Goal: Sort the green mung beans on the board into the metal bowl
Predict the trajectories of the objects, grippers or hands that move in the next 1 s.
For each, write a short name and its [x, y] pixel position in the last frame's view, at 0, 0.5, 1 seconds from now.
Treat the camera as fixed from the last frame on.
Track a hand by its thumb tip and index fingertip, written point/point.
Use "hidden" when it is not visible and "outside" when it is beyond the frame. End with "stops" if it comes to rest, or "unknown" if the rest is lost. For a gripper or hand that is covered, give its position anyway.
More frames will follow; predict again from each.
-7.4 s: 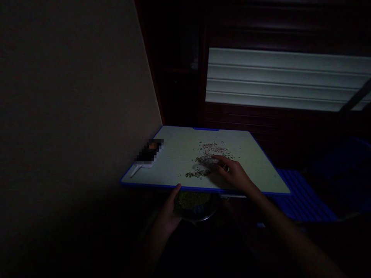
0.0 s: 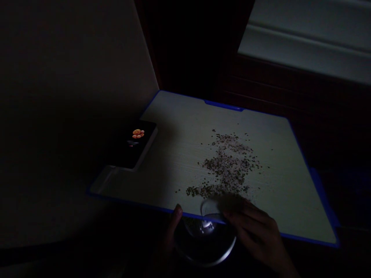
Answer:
clear plastic scraper: [212, 208] [222, 194] [219, 200]
right hand: [236, 222]/[225, 217] [236, 208]/[230, 197] [237, 211]/[229, 202]

